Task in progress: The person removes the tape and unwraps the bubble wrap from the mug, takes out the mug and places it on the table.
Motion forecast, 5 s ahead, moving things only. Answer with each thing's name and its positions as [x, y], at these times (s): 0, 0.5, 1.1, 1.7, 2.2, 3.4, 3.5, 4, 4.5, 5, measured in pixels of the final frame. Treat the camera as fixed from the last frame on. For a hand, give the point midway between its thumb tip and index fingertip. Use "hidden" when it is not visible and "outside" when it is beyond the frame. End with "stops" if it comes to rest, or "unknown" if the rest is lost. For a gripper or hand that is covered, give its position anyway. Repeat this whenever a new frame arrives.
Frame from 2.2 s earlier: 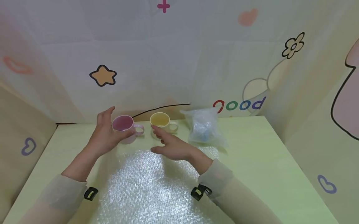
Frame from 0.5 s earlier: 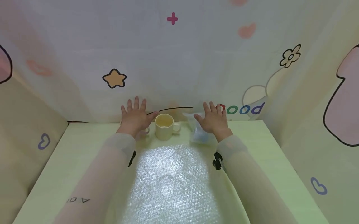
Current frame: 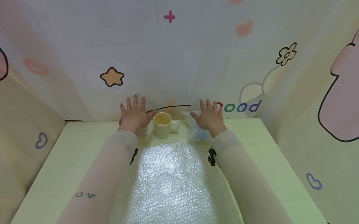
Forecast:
bubble-wrapped blue mug: [198, 128] [198, 128] [198, 128] [198, 128] [205, 127] [205, 123] [205, 122] [207, 120] stops

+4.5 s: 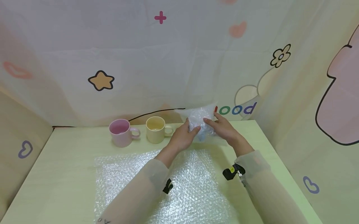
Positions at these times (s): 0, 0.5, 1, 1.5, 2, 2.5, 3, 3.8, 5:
bubble-wrapped blue mug: [201, 123] [201, 123] [199, 125] [197, 130] [192, 136] [183, 143] [176, 152] [168, 169] [165, 174]
left hand: [195, 121] [195, 122] [193, 125] [191, 132] [186, 139] [178, 147] [171, 157] [163, 181] [160, 193]
right hand: [208, 115] [207, 115] [206, 117] [203, 121] [197, 125] [189, 131] [182, 138] [172, 151] [168, 157]

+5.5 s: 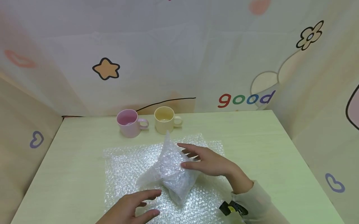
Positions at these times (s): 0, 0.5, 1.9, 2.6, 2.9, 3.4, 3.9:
left hand: [165, 193] [169, 173] [175, 167] [176, 164] stops
right hand: [181, 152] [188, 161] [183, 166] stops

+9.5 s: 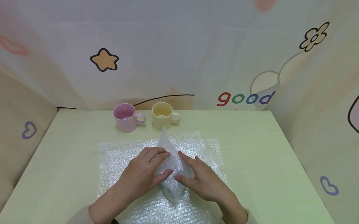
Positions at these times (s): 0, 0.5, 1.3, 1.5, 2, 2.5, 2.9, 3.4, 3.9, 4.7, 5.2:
left hand: [173, 160] [173, 158] [166, 152] [163, 150] [153, 143] [157, 143] [150, 144] [151, 142] [135, 139] [122, 146] [133, 148]
right hand: [179, 160] [178, 160] [174, 163] [174, 163] [174, 163] [174, 163] [173, 163] [176, 165] [172, 164] stops

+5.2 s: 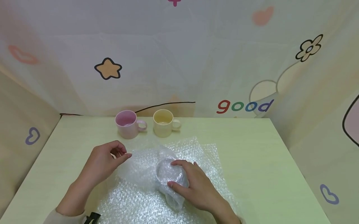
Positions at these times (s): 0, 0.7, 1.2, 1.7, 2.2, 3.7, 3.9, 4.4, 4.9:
left hand: [134, 153] [146, 159] [144, 161] stops

